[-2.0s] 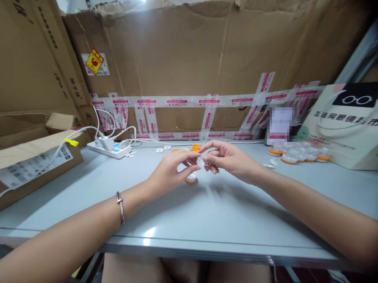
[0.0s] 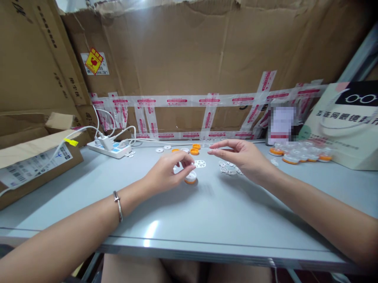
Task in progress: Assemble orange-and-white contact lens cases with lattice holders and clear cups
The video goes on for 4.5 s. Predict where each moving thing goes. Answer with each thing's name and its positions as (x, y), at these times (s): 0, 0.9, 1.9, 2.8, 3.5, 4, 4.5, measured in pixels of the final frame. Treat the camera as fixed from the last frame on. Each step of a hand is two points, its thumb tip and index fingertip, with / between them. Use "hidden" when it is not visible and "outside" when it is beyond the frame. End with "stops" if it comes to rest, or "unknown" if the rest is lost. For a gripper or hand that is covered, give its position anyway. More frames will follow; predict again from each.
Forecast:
white lattice basket flap: (211, 152) (197, 159) (202, 162) (197, 160) (200, 162) hidden hidden
white lattice basket flap: hidden hidden hidden (220, 162) (208, 150) (201, 160) (198, 160)
right hand: (210, 151)/(210, 150) (202, 166)/(199, 164) (198, 164)/(198, 160) (219, 159)/(220, 161) (209, 152)/(209, 149) (203, 165)/(199, 158) (206, 169)/(197, 165)

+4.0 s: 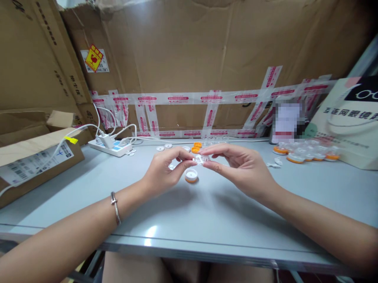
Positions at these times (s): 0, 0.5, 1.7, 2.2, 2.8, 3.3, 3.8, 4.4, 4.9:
white lens holder stem: (198, 160) (197, 161) (200, 164) (201, 165) (206, 168) (206, 168) (200, 162) (197, 158) (195, 164)
white lattice basket flap: (202, 158) (199, 159) (202, 163) (204, 164) (209, 168) (210, 168) (201, 161) (198, 156) (195, 162)
left hand: (194, 161)/(194, 164) (193, 160)/(190, 165) (196, 165)/(193, 170) (196, 166)/(193, 170) (201, 164)/(195, 173) (206, 164)/(197, 173) (199, 166)/(196, 170) (197, 177)/(192, 171) (199, 176)/(193, 173)
right hand: (204, 164)/(200, 156) (207, 167)/(197, 163) (209, 170)/(202, 167) (211, 170)/(202, 167) (211, 176)/(201, 168) (215, 173)/(198, 174) (201, 166)/(198, 160) (196, 162)/(194, 155) (195, 167)/(192, 162)

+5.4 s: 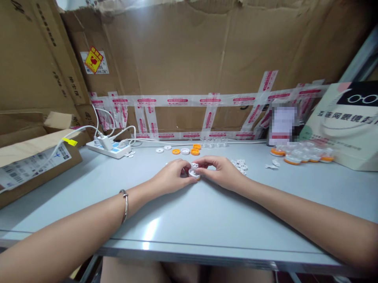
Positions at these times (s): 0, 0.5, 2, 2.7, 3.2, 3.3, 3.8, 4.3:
orange-and-white lens case lid: (194, 174) (193, 173) (193, 170) (198, 160) (198, 161) (197, 163) (198, 164) (196, 166)
white lens holder stem: (194, 167) (194, 167) (192, 163) (199, 151) (200, 152) (199, 154) (200, 154) (199, 158)
white lattice basket flap: (195, 166) (194, 166) (192, 162) (200, 149) (200, 151) (200, 152) (200, 154) (200, 156)
clear plastic cup: hidden hidden (200, 147) (200, 148) (200, 150) (200, 152) (200, 154) (200, 157)
left hand: (198, 179)/(193, 175) (199, 180)/(192, 175) (200, 175)/(195, 169) (204, 163)/(204, 157) (205, 165)/(205, 161) (205, 166)/(204, 161) (202, 164)/(203, 165) (199, 163)/(203, 163)
right hand: (195, 170)/(191, 168) (195, 171)/(189, 170) (198, 154)/(199, 143) (203, 151)/(197, 138) (202, 153)/(198, 143) (202, 155)/(200, 146) (205, 147)/(207, 152) (199, 156)/(211, 157)

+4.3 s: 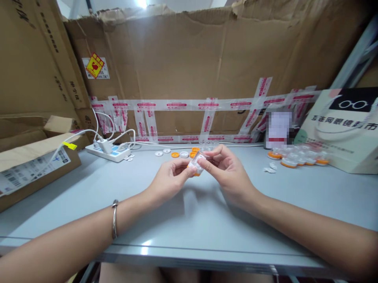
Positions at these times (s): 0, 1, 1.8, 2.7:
orange-and-white lens case lid: (195, 170) (196, 162) (241, 142) (263, 156)
white lens holder stem: (198, 162) (196, 154) (243, 136) hidden
white lattice basket flap: (199, 160) (196, 153) hidden hidden
clear plastic cup: (199, 161) (196, 153) (243, 136) hidden
left hand: (199, 167)/(202, 167) (196, 164)/(200, 162) (189, 158)/(191, 157) (163, 141)/(166, 140)
right hand: (198, 160)/(210, 161) (197, 164)/(194, 161) (236, 141)/(240, 140) (259, 150)/(260, 147)

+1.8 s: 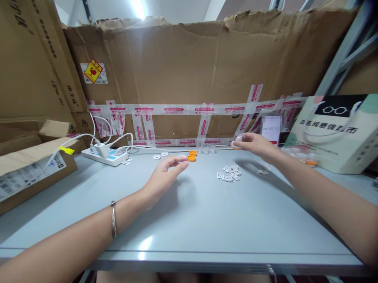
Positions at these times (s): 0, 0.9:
orange-and-white lens case lid: (236, 145) (258, 158)
left hand: (187, 162)/(189, 160) (162, 145)/(164, 144)
right hand: (231, 144)/(236, 143) (253, 153)/(255, 150)

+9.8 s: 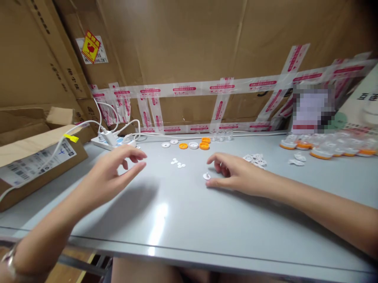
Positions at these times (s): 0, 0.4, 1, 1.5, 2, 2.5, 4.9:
small white round insert: (207, 176) (205, 169) (206, 171) (206, 171) hidden hidden hidden
white round cap disc: (166, 145) (166, 145) (166, 145) (166, 141) (206, 169) (204, 173) (199, 191)
left hand: (141, 158)/(140, 154) (141, 167)/(140, 166) (156, 152)/(152, 153) (172, 144)/(170, 140) (208, 175)/(211, 163) (208, 180)/(211, 170) unknown
right hand: (207, 179)/(210, 167) (205, 170)/(206, 170) (205, 176)/(205, 170) (209, 179)/(207, 173) (208, 174)/(208, 174) (208, 177)/(211, 177) unknown

